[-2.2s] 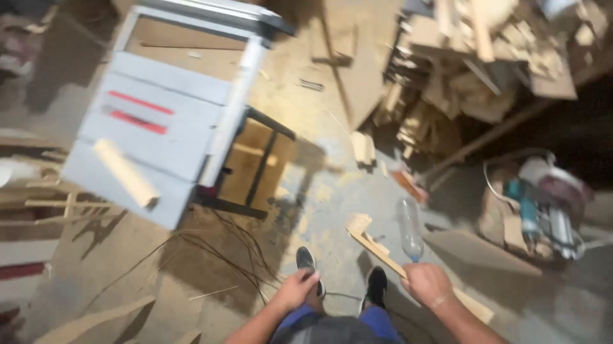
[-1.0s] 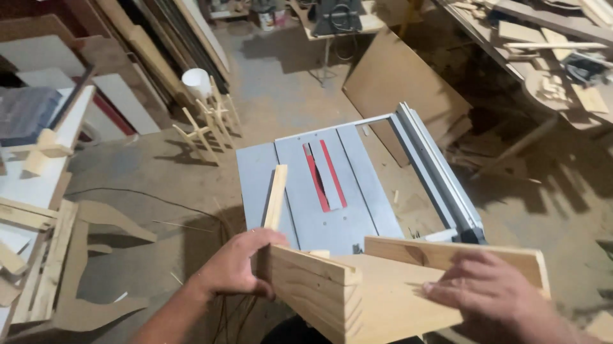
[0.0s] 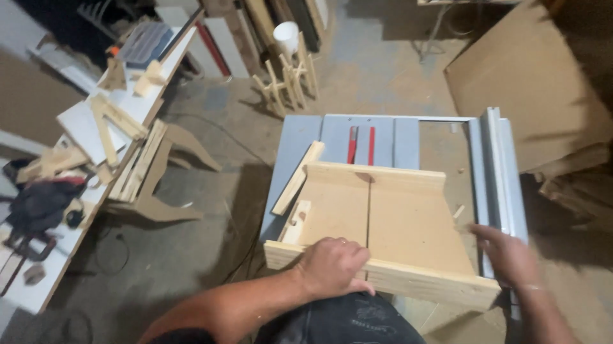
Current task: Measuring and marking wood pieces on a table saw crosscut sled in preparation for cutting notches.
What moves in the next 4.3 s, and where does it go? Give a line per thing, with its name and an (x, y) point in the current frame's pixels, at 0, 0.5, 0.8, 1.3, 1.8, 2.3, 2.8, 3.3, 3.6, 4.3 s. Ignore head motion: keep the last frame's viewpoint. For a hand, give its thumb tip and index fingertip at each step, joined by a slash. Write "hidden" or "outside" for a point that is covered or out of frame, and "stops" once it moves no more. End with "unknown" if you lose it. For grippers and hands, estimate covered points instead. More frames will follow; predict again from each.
wooden crosscut sled: (374, 227) (375, 238) (384, 245) (385, 226) (365, 168) (361, 140) (357, 158) (361, 193) stops
short plain pine strip: (295, 178) (295, 178) (297, 168) (282, 172) (251, 149) (253, 168) (264, 184) (316, 207) (333, 240) (348, 233)
short plain pine strip: (301, 180) (301, 180) (303, 170) (288, 173) (259, 147) (260, 164) (271, 185) (321, 213) (333, 248) (347, 242)
left hand: (375, 296)/(354, 264) (362, 301)/(356, 289) (293, 197)/(283, 184) (273, 193)/(272, 191) (245, 180)/(256, 165) (256, 180)/(269, 178) (270, 215)/(267, 214) (289, 238)/(288, 224) (302, 232)/(307, 235) (307, 221)/(308, 220)
right hand: (481, 242)/(472, 228) (382, 311)/(386, 301) (382, 313)/(384, 306) (365, 286)/(385, 286) (374, 197)/(380, 185) (366, 181)/(364, 174) (357, 209)/(362, 202) (349, 242)/(363, 229) (374, 222)/(380, 210) (386, 248)/(387, 229)

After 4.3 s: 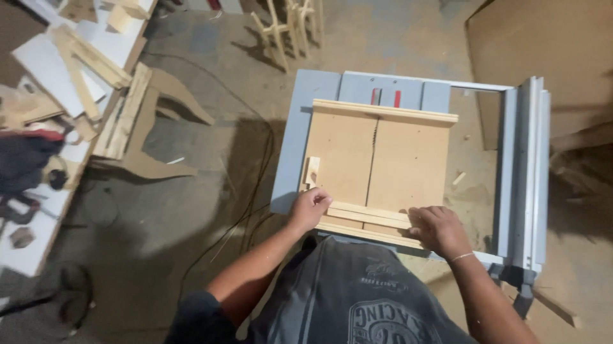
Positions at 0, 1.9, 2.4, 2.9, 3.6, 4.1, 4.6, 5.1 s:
short plain pine strip: (369, 211) hidden hidden hidden hidden (307, 149) (347, 169) (262, 120)
long tapered notched slat: (77, 76) (77, 76) (66, 73) (53, 44) (113, 58) (171, 94) (189, 103) (171, 94)
left hand: (331, 201)/(330, 199) (106, 111)/(104, 115) (71, 65)/(54, 67) (56, 41)/(49, 40) (118, 55)/(115, 50) (168, 101)/(168, 95) (175, 117)/(177, 107) (158, 101)/(161, 102)

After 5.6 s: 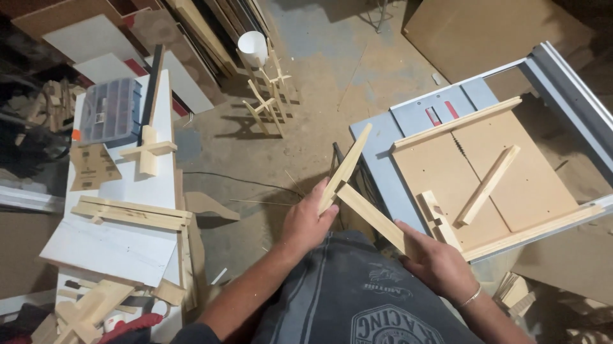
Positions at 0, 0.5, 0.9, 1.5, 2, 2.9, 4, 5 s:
short plain pine strip: (375, 220) (379, 231) (380, 234) (376, 233) (375, 234) (377, 233) (493, 178) (503, 207)
short plain pine strip: (488, 185) (488, 185) (488, 185) (488, 185) (488, 185) (488, 185) (488, 185) (366, 222)
long tapered notched slat: (330, 193) (330, 210) (330, 214) (330, 213) (328, 215) (327, 213) (308, 220) (315, 203)
left hand: (335, 207)/(327, 178) (338, 214)/(331, 200) (336, 218)/(338, 213) (332, 208)/(338, 216) (328, 202)/(329, 202) (336, 208)/(336, 212) (316, 212)/(317, 220) (319, 217)/(322, 185)
right hand: (402, 262)/(398, 220) (409, 269)/(399, 230) (411, 269)/(400, 231) (409, 272)/(397, 232) (406, 270)/(395, 231) (405, 265)/(393, 229) (481, 187)/(477, 202) (406, 259)/(400, 226)

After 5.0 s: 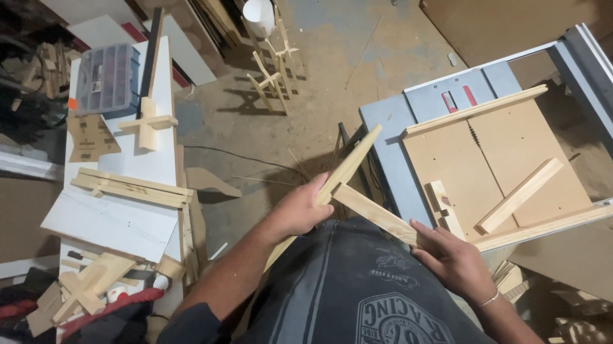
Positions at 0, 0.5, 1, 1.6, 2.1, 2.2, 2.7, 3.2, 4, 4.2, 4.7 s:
short plain pine strip: (377, 215) (377, 217) (379, 207) (368, 196) (353, 192) (347, 192) (391, 197) (560, 256) (548, 231) (539, 226) (529, 231)
long tapered notched slat: (326, 193) (323, 198) (196, 191) (106, 219) (93, 213) hidden hidden hidden hidden hidden hidden
long tapered notched slat: (128, 193) (128, 193) (128, 193) (128, 193) (128, 187) (127, 190) (277, 130) (481, 183) (528, 181) (522, 177) (507, 189)
long tapered notched slat: (131, 187) (131, 187) (131, 187) (131, 187) (130, 182) (130, 186) (283, 133) (484, 188) (478, 186) stops
long tapered notched slat: (134, 182) (134, 182) (134, 182) (134, 182) (132, 176) (133, 181) (289, 136) (487, 193) (532, 191) stops
left hand: (330, 208)/(334, 174) (335, 209)/(329, 193) (199, 186)/(205, 201) (104, 203)/(78, 209) (140, 180)/(132, 188) (133, 185)/(132, 186) (285, 168)/(271, 135) (462, 207)/(469, 172) (475, 213)/(480, 185) (468, 210)/(476, 182) (450, 211)/(461, 184)
right hand: (415, 254)/(412, 220) (415, 256)/(410, 225) (417, 232)/(404, 215) (389, 201)/(382, 216) (367, 223)/(377, 209) (366, 226)/(379, 212) (390, 237)/(398, 240) (531, 286)/(529, 286) (537, 280)/(553, 247) (534, 277)/(548, 242) (540, 285)/(546, 246)

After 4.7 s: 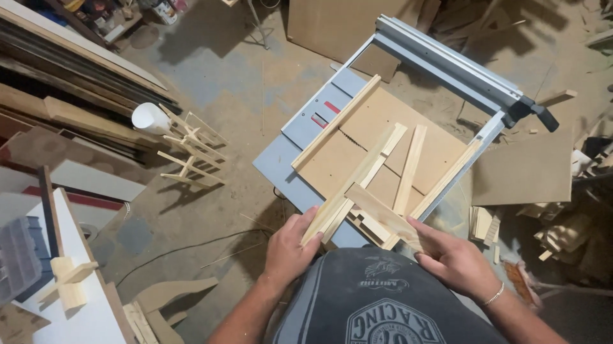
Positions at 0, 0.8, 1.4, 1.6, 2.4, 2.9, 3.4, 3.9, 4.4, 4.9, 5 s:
short plain pine strip: (385, 217) (385, 222) (403, 238) (417, 232) (421, 221) (408, 227) (403, 226) (403, 226) (407, 228) (485, 227) (491, 233)
long tapered notched slat: (351, 191) (349, 193) (336, 173) (336, 172) (341, 169) stops
long tapered notched slat: (359, 186) (359, 186) (359, 186) (359, 186) (365, 193) (356, 203) (349, 204) (349, 205) (331, 178) (343, 164) (346, 163)
left hand: (318, 234)/(315, 207) (316, 244)/(316, 214) (330, 189)/(324, 180) (358, 183)/(347, 179) (362, 210)/(359, 183) (347, 226)/(345, 198) (341, 229)/(339, 200) (341, 230)/(338, 200) (328, 207)/(318, 193) (343, 175)/(337, 170) (346, 173)/(342, 165)
right hand: (420, 255)/(410, 219) (417, 262)/(411, 225) (423, 267)/(415, 234) (435, 271)/(435, 242) (435, 264)/(442, 230) (430, 271)/(431, 234) (427, 271)/(429, 235) (426, 271)/(428, 234) (435, 267)/(431, 242) (473, 237)/(495, 217) (486, 240)/(488, 223)

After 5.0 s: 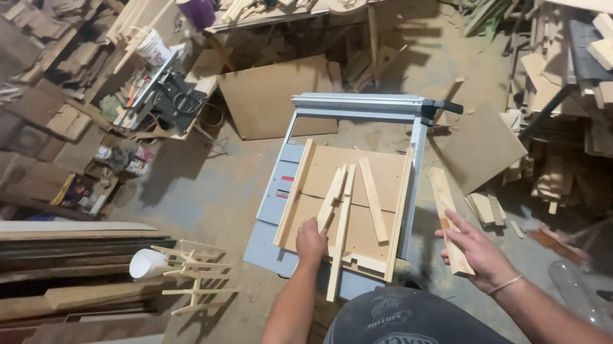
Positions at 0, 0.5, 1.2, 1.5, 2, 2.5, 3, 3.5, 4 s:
short plain pine strip: (450, 222) (434, 238) (382, 247) (381, 254) (378, 250) (377, 250) (372, 256) (375, 258) (375, 262)
long tapered notched slat: (341, 231) (341, 224) (340, 253) (333, 265) (334, 256) (331, 256) (327, 259) (336, 253) (333, 256)
left hand: (323, 229)/(317, 224) (340, 238)/(333, 240) (340, 287)/(330, 272) (338, 295)/(327, 278) (340, 283)/(330, 261) (340, 282)/(330, 262) (342, 263)/(345, 252) (352, 262)/(355, 258) (349, 260)/(349, 272)
right hand: (448, 230)/(446, 214) (443, 244)/(439, 230) (396, 254)/(388, 251) (390, 259)/(385, 258) (385, 255)/(383, 253) (386, 259)/(384, 251) (382, 262)/(376, 252) (388, 265)/(382, 256) (386, 266)/(379, 258)

